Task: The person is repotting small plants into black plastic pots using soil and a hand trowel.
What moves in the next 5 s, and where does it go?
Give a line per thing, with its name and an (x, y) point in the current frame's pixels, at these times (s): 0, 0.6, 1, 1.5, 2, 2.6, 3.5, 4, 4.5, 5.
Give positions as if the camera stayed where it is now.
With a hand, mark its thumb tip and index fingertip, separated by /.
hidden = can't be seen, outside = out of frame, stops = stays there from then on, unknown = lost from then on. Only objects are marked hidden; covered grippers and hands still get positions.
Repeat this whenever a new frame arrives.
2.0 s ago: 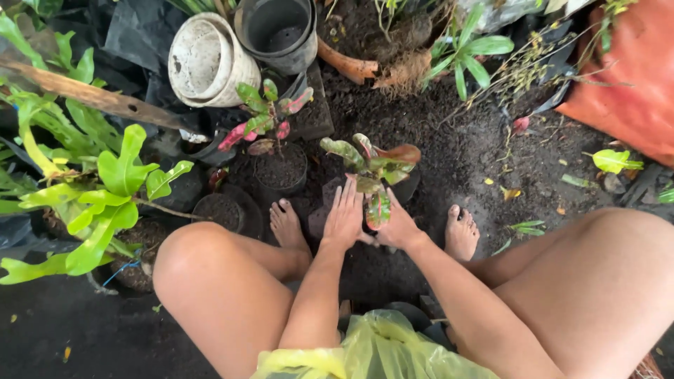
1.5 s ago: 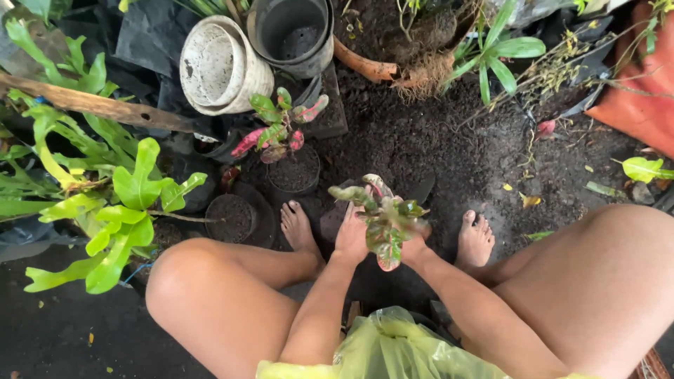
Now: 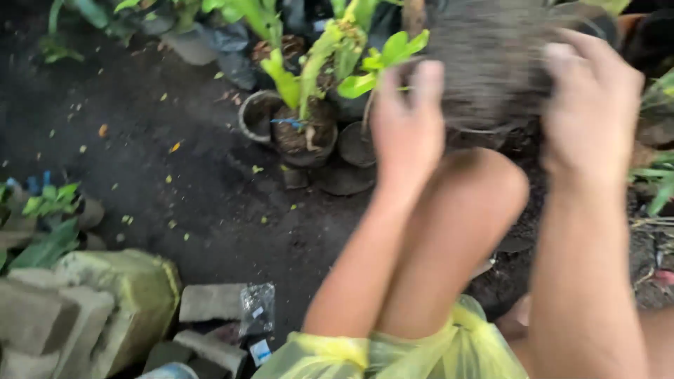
potted croton with green and reddish leaves: (491, 63) (265, 199) (258, 212) (266, 202) (280, 197) stops
small black plastic pot: (591, 19) (591, 19) (591, 19) (591, 19) (591, 19) (591, 19) (591, 19) (588, 13) outside (478, 227)
left hand: (427, 78)/(419, 69) (268, 229)/(272, 232) (280, 241)/(274, 247) (306, 253)/(316, 254) (320, 229)/(333, 231) (519, 131)/(515, 123) (579, 2)/(564, 19) (578, 46)/(576, 42) outside (467, 211)/(460, 199)
right hand: (552, 60)/(547, 41) (304, 203)/(309, 198) (296, 223)/(305, 211) (311, 239)/(314, 240) (323, 226)/(329, 224) (524, 90)/(525, 69) (640, 154)/(638, 146) (644, 107)/(641, 101) outside (492, 242)/(495, 242)

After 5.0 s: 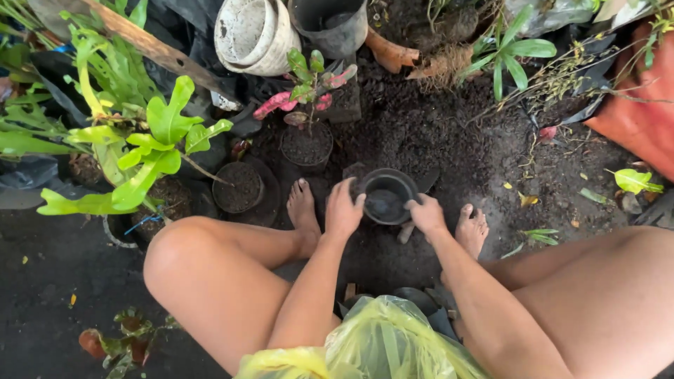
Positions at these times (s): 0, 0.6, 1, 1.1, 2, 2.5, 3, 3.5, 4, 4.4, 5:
small black plastic pot: (386, 197) (369, 193) (368, 189) (368, 189) (370, 190) (369, 188) (371, 192) stops
metal hand trowel: (415, 211) (416, 202) (429, 157) (420, 157) (451, 114) (432, 203) (441, 201) (420, 187) (430, 190) (440, 193) (430, 188)
left hand: (364, 193)/(354, 185) (344, 200)/(334, 194) (390, 211)/(343, 176) (392, 216)/(344, 178) (392, 216)/(349, 176) (393, 215)/(350, 175) (393, 215)/(351, 177) stops
right hand: (407, 201)/(412, 197) (410, 215)/(419, 214) (410, 193)/(422, 176) (407, 192)/(414, 171) (440, 153)/(451, 136) (429, 225)/(436, 213) (435, 221)/(451, 217) (418, 204)/(427, 198) (423, 217)/(430, 212) (434, 219)/(439, 214) (424, 217)/(427, 210)

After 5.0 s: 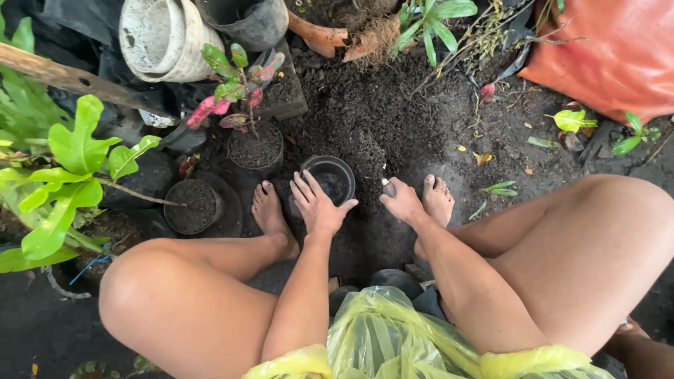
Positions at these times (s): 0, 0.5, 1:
metal hand trowel: (377, 168) (348, 163) (340, 166)
right hand: (384, 198)/(387, 190) (370, 198)/(370, 188) (365, 200)/(364, 185)

